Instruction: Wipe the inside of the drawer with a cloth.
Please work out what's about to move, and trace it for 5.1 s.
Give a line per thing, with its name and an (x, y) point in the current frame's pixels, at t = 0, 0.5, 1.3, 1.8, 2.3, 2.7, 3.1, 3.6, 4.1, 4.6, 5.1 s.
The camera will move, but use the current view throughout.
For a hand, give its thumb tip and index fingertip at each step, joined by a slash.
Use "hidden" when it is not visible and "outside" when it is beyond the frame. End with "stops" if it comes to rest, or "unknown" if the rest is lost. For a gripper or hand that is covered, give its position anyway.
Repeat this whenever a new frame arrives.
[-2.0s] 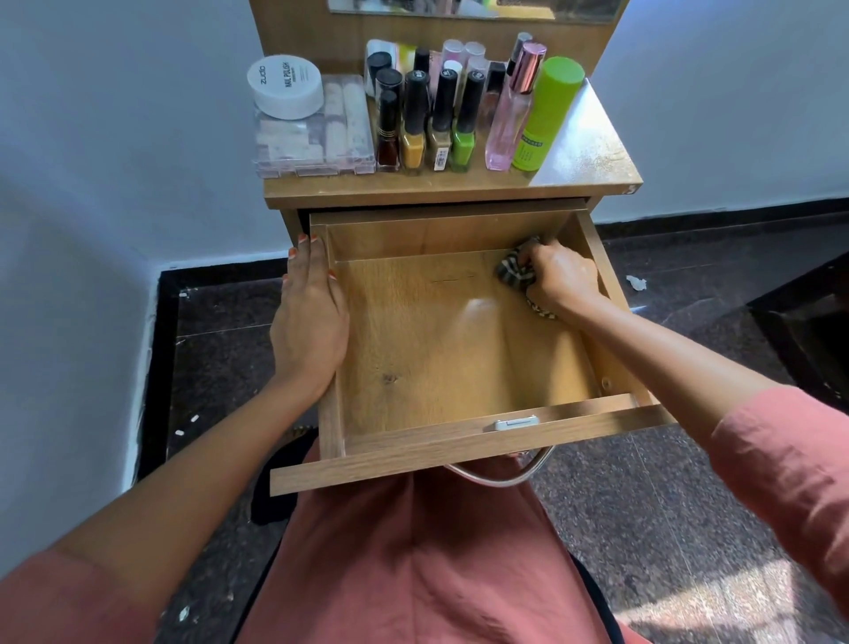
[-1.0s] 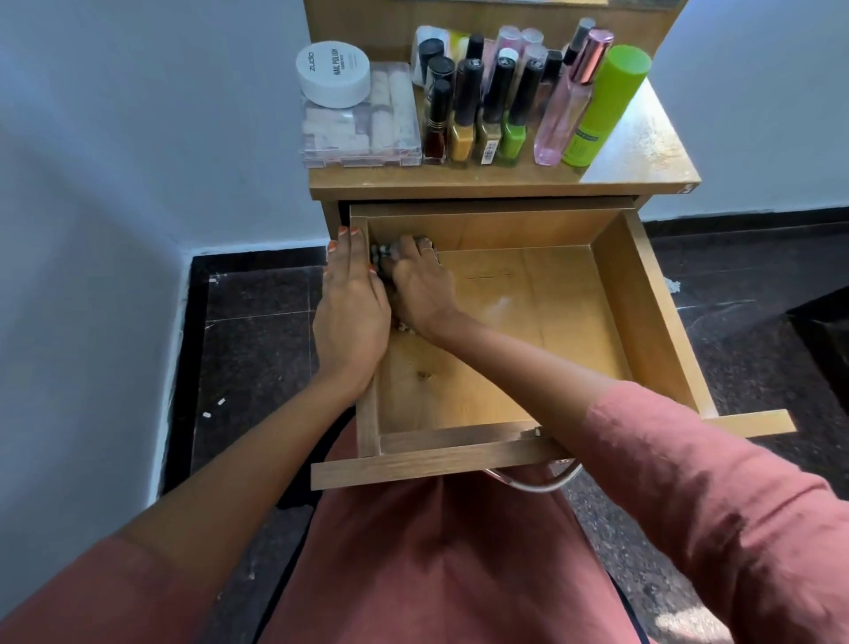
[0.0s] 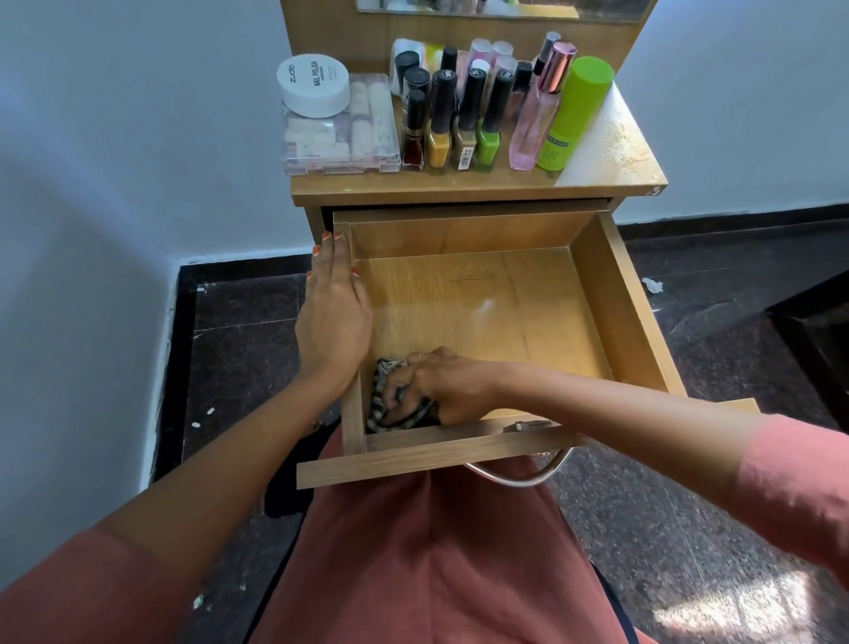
checkered cloth: (399, 397) (395, 395) (392, 400) (443, 396) (414, 412) (474, 405) (533, 402) (413, 412) (610, 400) (508, 405) (621, 365)
right hand: (437, 402)/(385, 421) (437, 398)/(381, 408) (420, 403)/(375, 414) (437, 387)/(407, 387) (395, 415)/(376, 404) (467, 416)/(473, 423) (509, 407)/(502, 414) (404, 423)/(404, 418) (553, 385)/(580, 401) (490, 402)/(498, 412) (568, 366)/(563, 367)

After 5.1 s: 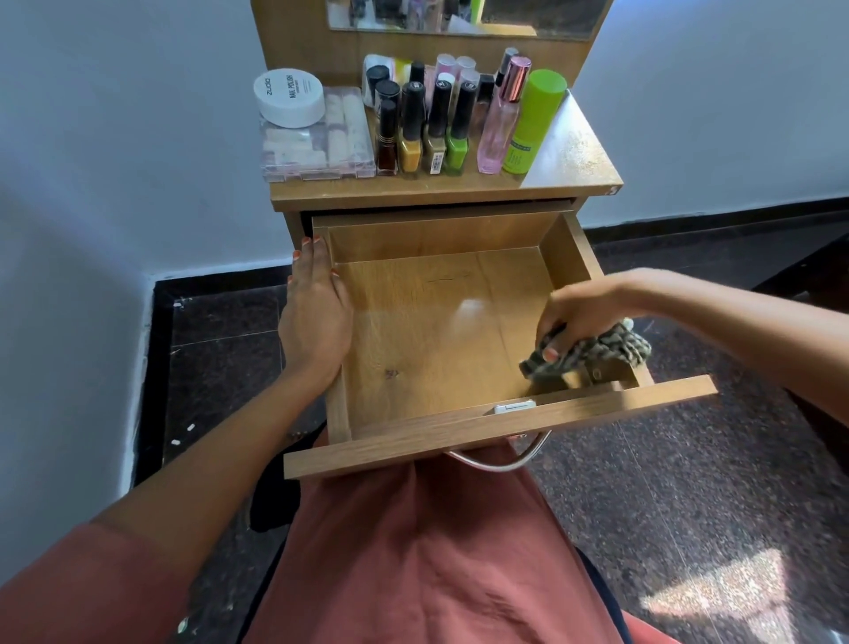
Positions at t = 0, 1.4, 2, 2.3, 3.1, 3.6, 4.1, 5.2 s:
checkered cloth: (590, 352) (599, 330) (559, 233) (565, 245) (564, 240) (536, 261) (499, 245) (441, 251)
right hand: (542, 355)/(538, 358) (578, 361)/(567, 358) (537, 254)/(527, 256) (542, 273)/(535, 268) (533, 261)/(528, 263) (546, 243)/(540, 226) (507, 247)/(542, 226) (450, 254)/(471, 228)

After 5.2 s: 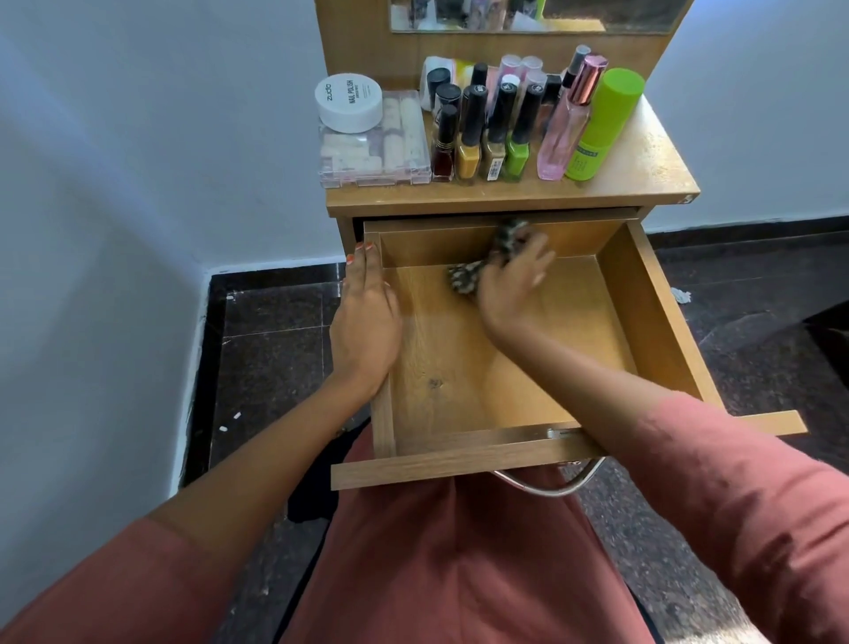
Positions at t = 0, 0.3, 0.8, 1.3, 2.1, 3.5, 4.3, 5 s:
checkered cloth: (491, 259) (415, 265) (430, 262) (482, 268) (404, 279) (408, 382) (432, 426) (526, 418)
right hand: (500, 263)/(524, 236) (426, 271)/(421, 238) (401, 274)/(397, 246) (491, 271)/(489, 261) (408, 249)/(401, 230) (402, 374)/(388, 371) (460, 412)/(403, 426) (544, 406)/(507, 438)

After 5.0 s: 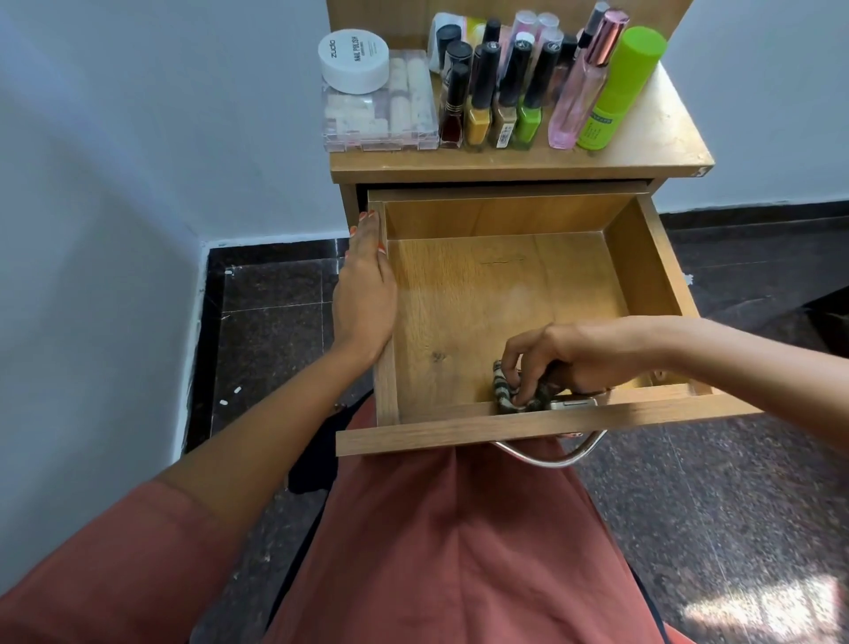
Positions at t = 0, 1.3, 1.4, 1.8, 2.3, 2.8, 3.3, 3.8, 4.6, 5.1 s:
checkered cloth: (531, 390) (635, 374) (632, 375) (600, 379) (641, 344) (635, 370) (725, 308) (695, 327) (668, 280) (629, 209)
right hand: (549, 379)/(511, 409) (665, 378)/(636, 402) (662, 375)/(635, 400) (636, 378)/(632, 395) (646, 377)/(624, 377) (658, 359)/(639, 384) (776, 317)/(705, 293) (719, 361)/(678, 335) (683, 319)/(657, 266) (659, 228)/(646, 186)

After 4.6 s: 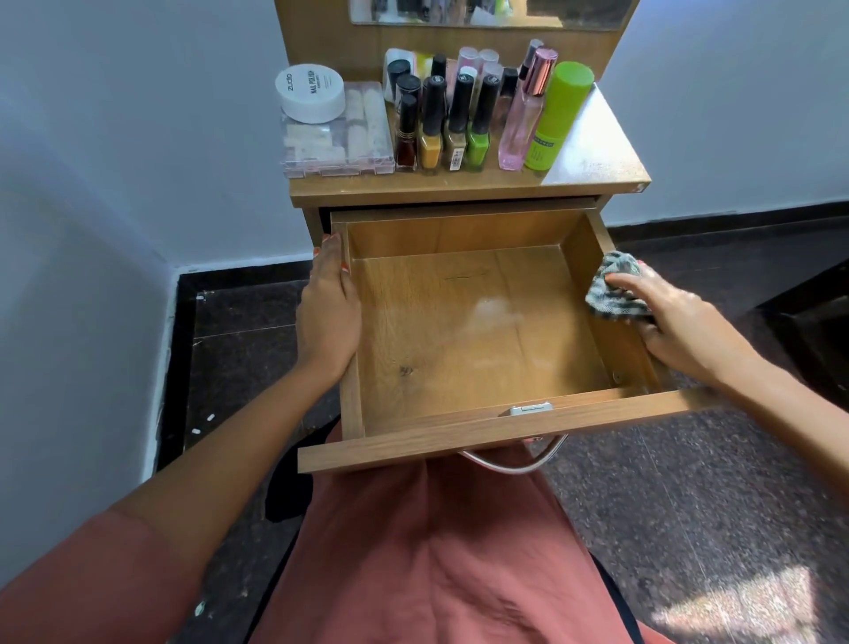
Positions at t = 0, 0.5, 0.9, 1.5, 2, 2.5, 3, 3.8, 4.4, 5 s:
checkered cloth: (617, 288) (579, 223) (541, 228) (487, 223) (381, 230) (362, 239) (358, 267) (367, 365) (385, 406) (397, 406)
left hand: (342, 266)/(337, 231) (342, 264)/(337, 229) (342, 264)/(342, 229) (342, 264)/(338, 228) (340, 264)/(337, 227) (338, 284)/(332, 247) (303, 273)/(306, 240) (351, 255)/(350, 221) (352, 257)/(348, 222) (358, 269)/(348, 230)
right hand: (633, 324)/(607, 275) (606, 240)/(592, 202) (538, 244)/(519, 199) (509, 239)/(488, 199) (391, 233)/(369, 203) (385, 243)/(343, 210) (383, 270)/(335, 245) (397, 354)/(342, 346) (409, 396)/(352, 391) (410, 390)/(365, 397)

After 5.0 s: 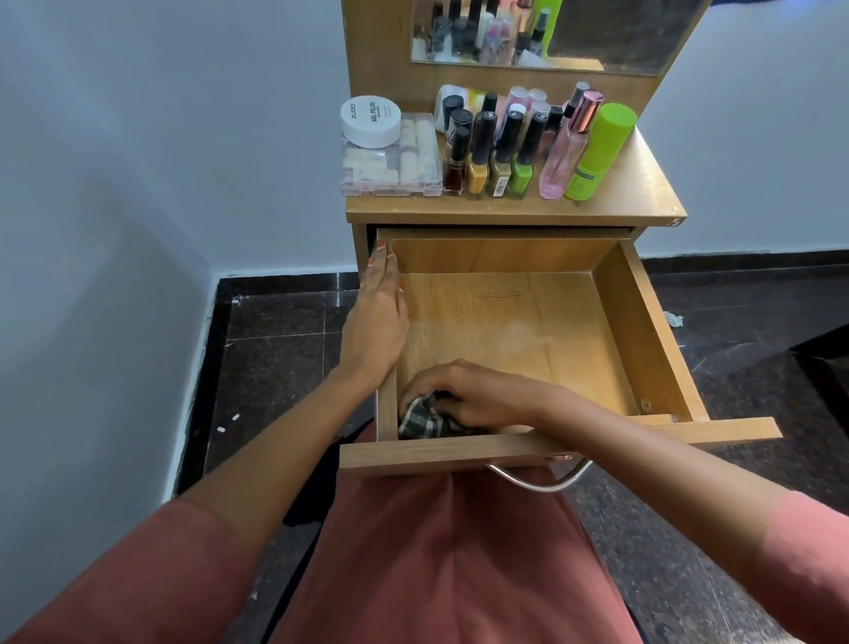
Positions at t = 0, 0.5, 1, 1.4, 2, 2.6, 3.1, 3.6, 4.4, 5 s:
checkered cloth: (428, 416) (532, 409) (427, 413) (470, 415) (563, 339) (502, 387) (538, 316) (498, 320) (508, 304) (653, 237)
left hand: (399, 284)/(392, 247) (398, 285)/(392, 248) (397, 285)/(392, 248) (398, 285)/(392, 245) (397, 285)/(392, 245) (397, 285)/(393, 245) (494, 285)/(499, 315) (509, 273)/(534, 300) (505, 252)/(514, 258) (635, 265)/(644, 224)
right hand: (442, 401)/(399, 405) (533, 416)/(489, 415) (412, 430)/(396, 407) (464, 429)/(447, 415) (563, 321)/(571, 306) (514, 379)/(484, 355) (538, 300)/(537, 263) (506, 305)/(535, 261) (516, 302)/(507, 285) (662, 220)/(651, 205)

